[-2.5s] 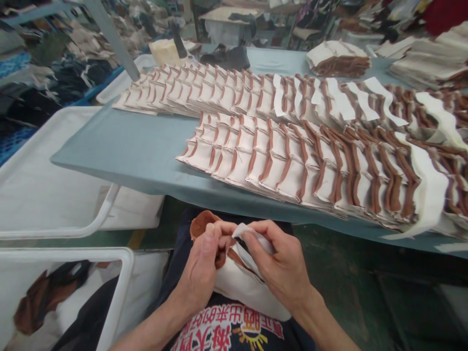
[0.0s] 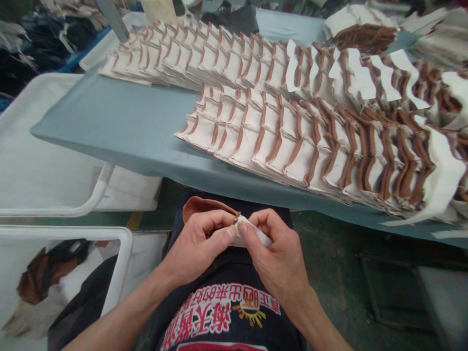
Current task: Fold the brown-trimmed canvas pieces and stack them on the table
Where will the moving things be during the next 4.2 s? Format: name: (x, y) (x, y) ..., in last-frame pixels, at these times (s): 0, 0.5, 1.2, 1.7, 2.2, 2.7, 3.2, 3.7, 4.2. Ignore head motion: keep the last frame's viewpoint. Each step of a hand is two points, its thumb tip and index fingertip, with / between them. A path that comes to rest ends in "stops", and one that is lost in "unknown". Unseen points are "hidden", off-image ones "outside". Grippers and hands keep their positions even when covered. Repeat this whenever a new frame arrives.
brown-trimmed canvas piece: (219, 219) (225, 217) (219, 231) (234, 255) (248, 250) (246, 252) (241, 262) (236, 256) (245, 268)
white fabric strip: (252, 231) (249, 251) (238, 265) (252, 297) (265, 304) (262, 300) (255, 305) (248, 287) (256, 290)
left hand: (238, 226)/(238, 240) (232, 230)/(239, 238) (225, 235)/(231, 243) (218, 243)/(231, 246) (241, 244)/(258, 249) (238, 243)/(244, 246) (256, 252)/(229, 263) (235, 250)/(218, 251) (241, 245)/(213, 258)
right hand: (241, 223)/(247, 233) (239, 225)/(249, 237) (235, 228)/(239, 212) (242, 238)/(239, 239) (256, 249)/(269, 255) (261, 245)/(267, 256) (255, 246)/(268, 266) (248, 234)/(263, 254) (246, 236)/(259, 250)

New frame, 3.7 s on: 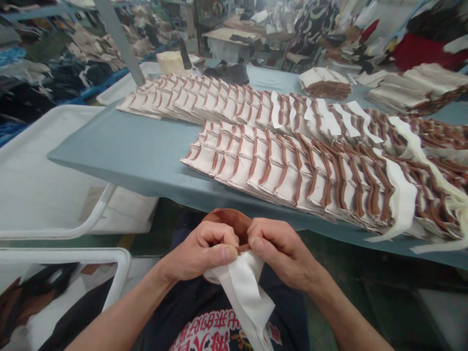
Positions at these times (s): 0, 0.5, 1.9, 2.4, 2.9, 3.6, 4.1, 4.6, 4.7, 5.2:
brown-trimmed canvas piece: (238, 263) (245, 274) (157, 264) outside hidden hidden hidden hidden hidden hidden
white fabric strip: (249, 289) (255, 293) (163, 254) hidden hidden hidden hidden hidden hidden hidden
brown-trimmed canvas piece: (195, 151) (195, 151) (195, 151) (195, 151) (194, 145) (155, 174) (128, 188) (162, 252) (175, 253) (225, 239)
brown-trimmed canvas piece: (207, 152) (207, 152) (207, 152) (207, 152) (207, 152) (188, 165) (192, 158) (183, 166) stops
left hand: (238, 254)/(222, 262) (242, 255)/(219, 266) (121, 231)/(97, 263) outside (194, 153)/(191, 157) (154, 172)/(159, 176) (83, 190)/(96, 190) (98, 238)/(122, 231) (136, 233)/(149, 235) (217, 218)/(223, 249)

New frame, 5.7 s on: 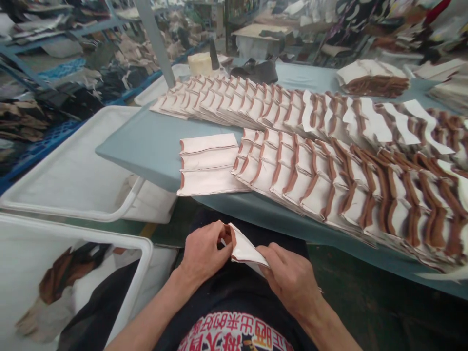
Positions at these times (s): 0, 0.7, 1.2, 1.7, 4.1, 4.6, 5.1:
brown-trimmed canvas piece: (243, 248) (253, 257) (263, 268) (259, 262) hidden hidden (239, 221)
white fabric strip: (308, 110) (308, 110) (308, 110) (308, 110) (306, 118) (302, 101) (288, 188)
left hand: (230, 238)/(223, 245) (256, 253)/(258, 267) (260, 263)/(262, 280) (268, 267)/(262, 278) unknown
right hand: (258, 257)/(256, 255) (255, 266)/(269, 271) (264, 264)/(270, 273) (263, 261)/(270, 274) (297, 95)/(305, 96) (300, 75)/(302, 87) (293, 166)/(287, 180)

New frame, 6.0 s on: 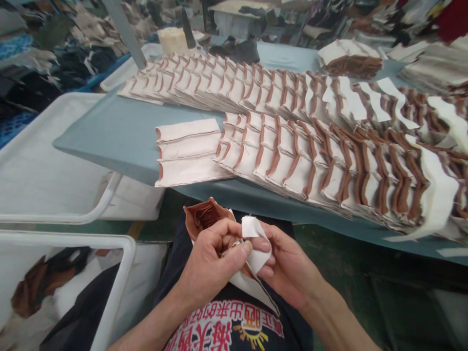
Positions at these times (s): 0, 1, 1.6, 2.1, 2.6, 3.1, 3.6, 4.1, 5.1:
brown-trimmed canvas piece: hidden (233, 263) (231, 257) (234, 254) (221, 244) (229, 243) (228, 241) (227, 238) (227, 229)
white fabric strip: (256, 242) (265, 242) (241, 232) (260, 228) (256, 250) (252, 250) (251, 247) (253, 243) (247, 258)
right hand: (252, 225)/(260, 243) (257, 225)/(264, 239) (243, 235)/(237, 231) (257, 224)/(255, 231) (254, 242)/(254, 252) (247, 240)/(244, 247) (246, 239)/(246, 247) (240, 235)/(245, 241) (231, 241)/(242, 246)

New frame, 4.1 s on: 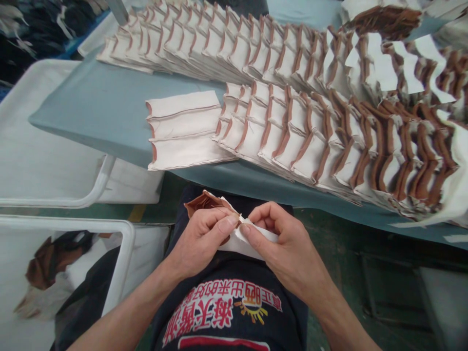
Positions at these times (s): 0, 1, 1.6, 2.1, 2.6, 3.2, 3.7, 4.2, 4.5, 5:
brown-trimmed canvas piece: (228, 226) (228, 217) (232, 228) (217, 235) (214, 234) (219, 231) (227, 243) (219, 249) (218, 249) (234, 267)
white fabric strip: (256, 232) (250, 247) (253, 256) (244, 281) (231, 278) (234, 274) (239, 266) (237, 280) (227, 284) (228, 305)
left hand: (239, 215)/(229, 242) (231, 231)/(239, 241) (233, 231)/(233, 238) (223, 241)/(240, 258) (199, 240)/(216, 250) (210, 234)/(229, 237) (223, 240)/(246, 230) (227, 229)/(217, 248) (223, 251)/(199, 248) (241, 269)/(197, 261)
right hand: (242, 224)/(248, 230) (232, 230)/(244, 234) (242, 222)/(252, 236) (219, 264)/(219, 207) (222, 239)/(237, 245) (231, 232)/(240, 243) (236, 230)/(241, 235) (248, 243)/(246, 254) (238, 244)/(235, 255) (234, 261)/(242, 269)

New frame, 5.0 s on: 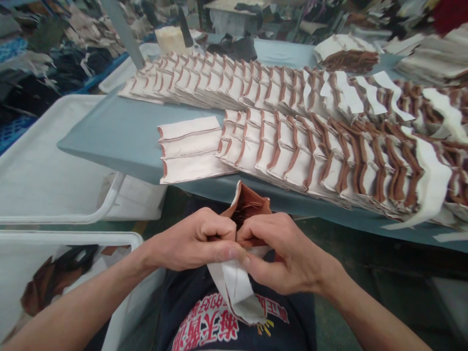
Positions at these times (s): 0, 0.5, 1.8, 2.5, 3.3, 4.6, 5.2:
brown-trimmed canvas piece: (240, 253) (247, 255) (232, 263) (266, 275) (249, 261) (239, 259) (242, 252)
white fabric strip: (237, 283) (235, 273) (208, 302) (236, 290) (228, 272) (217, 268) (223, 259)
left hand: (246, 251)/(210, 251) (239, 244)/(212, 250) (227, 265)/(181, 262) (250, 227)/(261, 221) (258, 227)/(252, 241) (256, 225)/(243, 232) (258, 218)/(245, 227)
right hand: (240, 250)/(247, 257) (245, 244)/(248, 258) (263, 240)/(259, 236) (287, 224)/(297, 237) (261, 226)/(271, 231) (248, 216)/(262, 224) (251, 211)/(263, 223)

